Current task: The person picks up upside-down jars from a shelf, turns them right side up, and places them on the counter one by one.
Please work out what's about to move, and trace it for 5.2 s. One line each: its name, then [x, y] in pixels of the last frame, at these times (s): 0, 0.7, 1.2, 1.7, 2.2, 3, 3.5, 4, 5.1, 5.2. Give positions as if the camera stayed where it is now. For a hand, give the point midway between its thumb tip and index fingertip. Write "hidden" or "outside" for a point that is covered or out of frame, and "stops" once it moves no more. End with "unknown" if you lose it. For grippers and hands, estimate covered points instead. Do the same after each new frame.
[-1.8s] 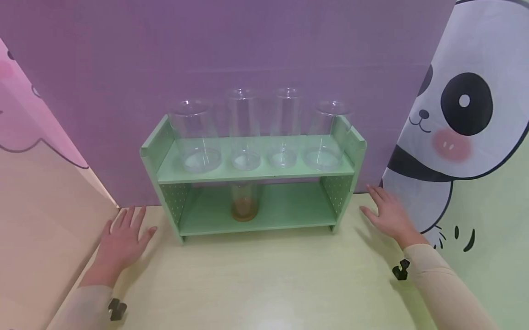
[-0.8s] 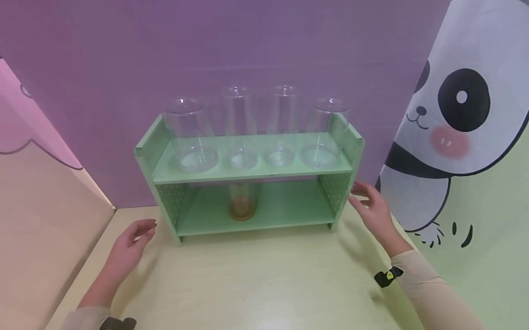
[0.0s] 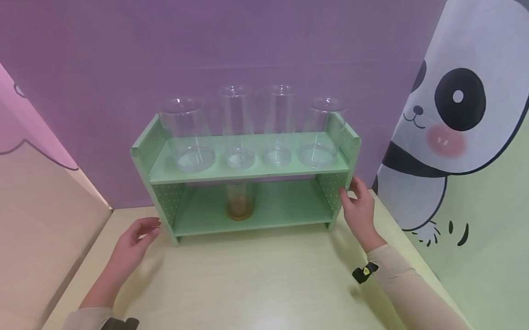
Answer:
clear jar with wooden lid: [240, 201] [240, 201] [240, 201] [240, 201] [240, 200] [240, 203] [241, 211] [246, 225] [265, 240] [266, 239]
left hand: [155, 222] [164, 226] [202, 212] [218, 198] [226, 193] [232, 199] [232, 213] [236, 228] [255, 241] [255, 242]
right hand: [333, 179] [333, 181] [333, 181] [333, 181] [333, 181] [333, 181] [332, 181] [338, 184] [255, 223] [256, 222]

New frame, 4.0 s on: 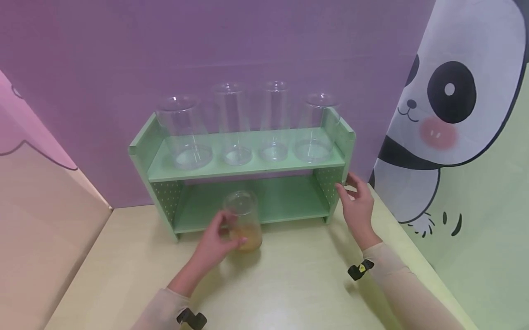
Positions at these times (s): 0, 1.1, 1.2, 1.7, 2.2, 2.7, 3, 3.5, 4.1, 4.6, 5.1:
clear jar with wooden lid: [245, 221] [264, 235] [264, 234] [264, 228] [259, 229] [256, 225] [254, 228] [260, 233] [252, 234] [245, 236] [242, 238]
left hand: [235, 225] [254, 236] [254, 237] [247, 239] [233, 231] [228, 217] [234, 211] [250, 212] [244, 215] [238, 218] [233, 219]
right hand: [334, 179] [253, 218] [254, 217] [264, 212] [275, 221] [271, 230] [262, 239] [254, 246] [286, 218] [334, 179] [332, 172]

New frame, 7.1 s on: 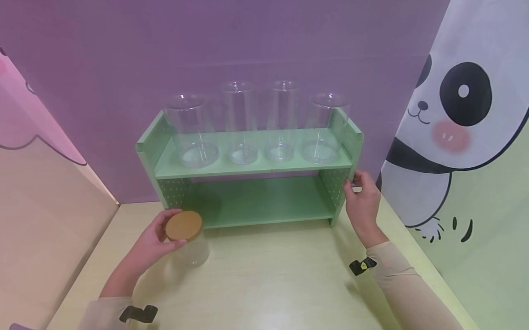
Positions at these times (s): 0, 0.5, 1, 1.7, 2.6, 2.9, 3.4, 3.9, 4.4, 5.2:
wide clear jar with clear lid: [325, 128] [325, 128] [325, 128] [325, 128] [325, 128] [325, 128] [325, 128] [324, 129] [324, 134] [302, 178]
left hand: [179, 224] [179, 223] [160, 210] [148, 169] stops
right hand: [339, 177] [340, 176] [340, 177] [339, 177] [344, 173] [339, 159] [318, 135] [319, 132] [318, 140] [299, 182]

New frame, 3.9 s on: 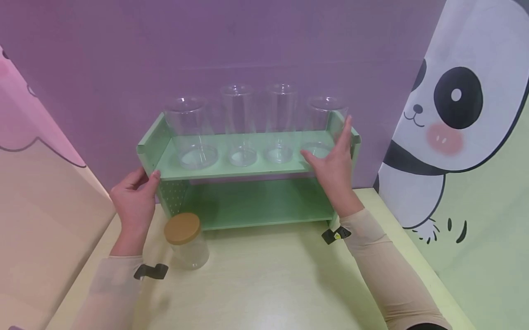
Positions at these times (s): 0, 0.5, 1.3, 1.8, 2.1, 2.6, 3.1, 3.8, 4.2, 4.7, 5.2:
wide clear jar with clear lid: [322, 131] [322, 136] [300, 179] [280, 211] [274, 220] [273, 224] [271, 226] [262, 232] [259, 231] [263, 230] [269, 226]
left hand: [151, 168] [151, 168] [151, 168] [151, 168] [151, 167] [144, 174] [211, 201] [250, 215] [245, 214] [231, 219] [233, 225]
right hand: [317, 134] [316, 142] [298, 184] [277, 213] [272, 222] [271, 226] [268, 228] [261, 233] [261, 235] [273, 229] [277, 222]

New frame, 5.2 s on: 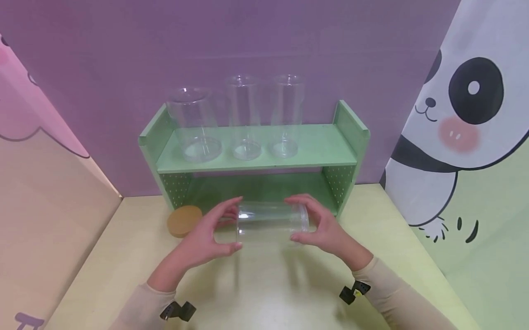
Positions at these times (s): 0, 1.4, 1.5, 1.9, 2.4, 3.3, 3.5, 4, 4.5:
left hand: [236, 220] [234, 225] [235, 226] [243, 232] [250, 238] [263, 241] [263, 241] [242, 225] [148, 171]
right hand: [281, 218] [288, 213] [289, 211] [289, 208] [279, 205] [270, 210] stops

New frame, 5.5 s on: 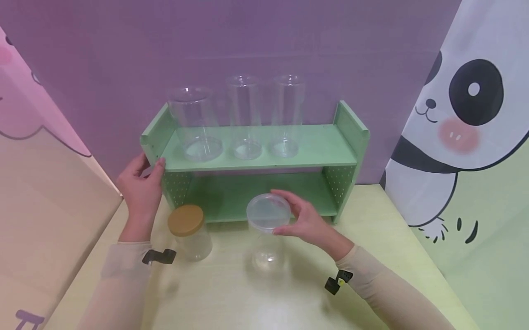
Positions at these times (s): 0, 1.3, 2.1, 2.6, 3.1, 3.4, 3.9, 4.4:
wide clear jar with clear lid: [268, 230] [226, 231] stops
right hand: [265, 211] [220, 215] [219, 216] [227, 211] [277, 159] [288, 135] [281, 130] [283, 132]

